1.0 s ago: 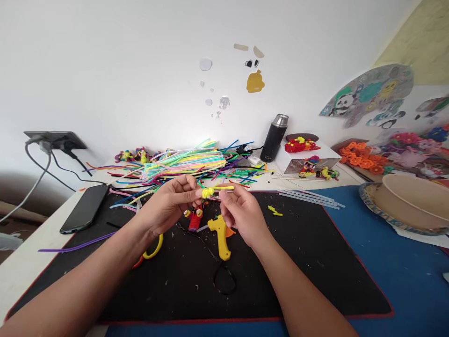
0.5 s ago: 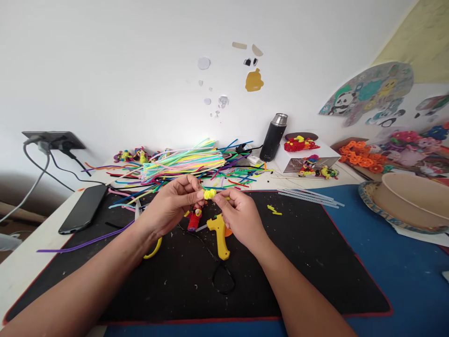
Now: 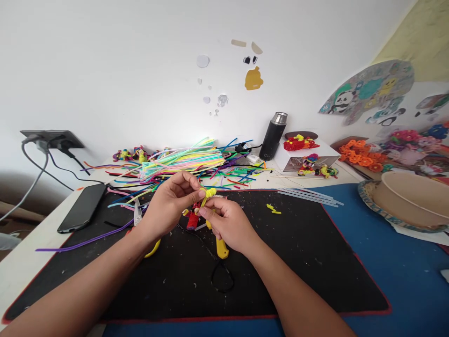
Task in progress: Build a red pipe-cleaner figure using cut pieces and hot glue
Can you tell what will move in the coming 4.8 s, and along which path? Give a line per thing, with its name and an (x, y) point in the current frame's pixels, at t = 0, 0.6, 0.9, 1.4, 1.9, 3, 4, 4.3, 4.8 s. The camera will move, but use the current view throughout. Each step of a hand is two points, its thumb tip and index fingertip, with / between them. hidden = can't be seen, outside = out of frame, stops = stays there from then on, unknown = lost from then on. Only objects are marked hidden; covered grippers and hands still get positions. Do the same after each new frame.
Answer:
yellow pipe-cleaner piece: (210, 194) (209, 197) (208, 197) (209, 197) (210, 196) (213, 196) (202, 202) (201, 205) (195, 212)
left hand: (207, 191)/(197, 188) (210, 196)/(203, 195) (213, 198)/(205, 193) (218, 206)/(212, 202) (219, 204)/(208, 212) (216, 203)/(211, 203) (210, 200)/(202, 203) (211, 205)/(203, 204) (212, 199)/(207, 195)
right hand: (200, 209)/(203, 217) (213, 191)/(213, 204) (212, 193)/(213, 203) (214, 192)/(215, 201) (214, 190)/(217, 201) (216, 191)/(217, 200) (201, 207)/(204, 216) (200, 210)/(201, 217) (199, 208)/(200, 218)

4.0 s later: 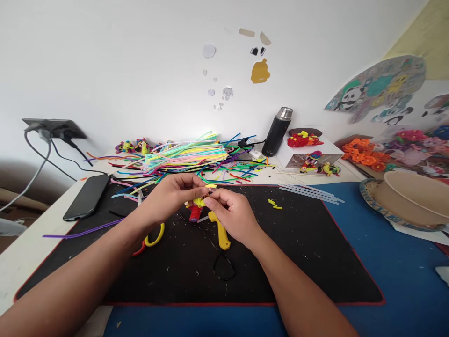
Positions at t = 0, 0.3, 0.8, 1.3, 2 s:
yellow pipe-cleaner piece: (206, 195) (205, 198) (199, 204) (206, 195) (212, 189)
left hand: (214, 192)/(206, 196) (215, 198)/(206, 196) (216, 192)/(211, 189) (212, 187)/(211, 195) (217, 195)/(216, 192)
right hand: (205, 200)/(207, 208) (204, 202)/(204, 209) (203, 200)/(203, 210) (211, 191)/(213, 202) (219, 184)/(218, 195)

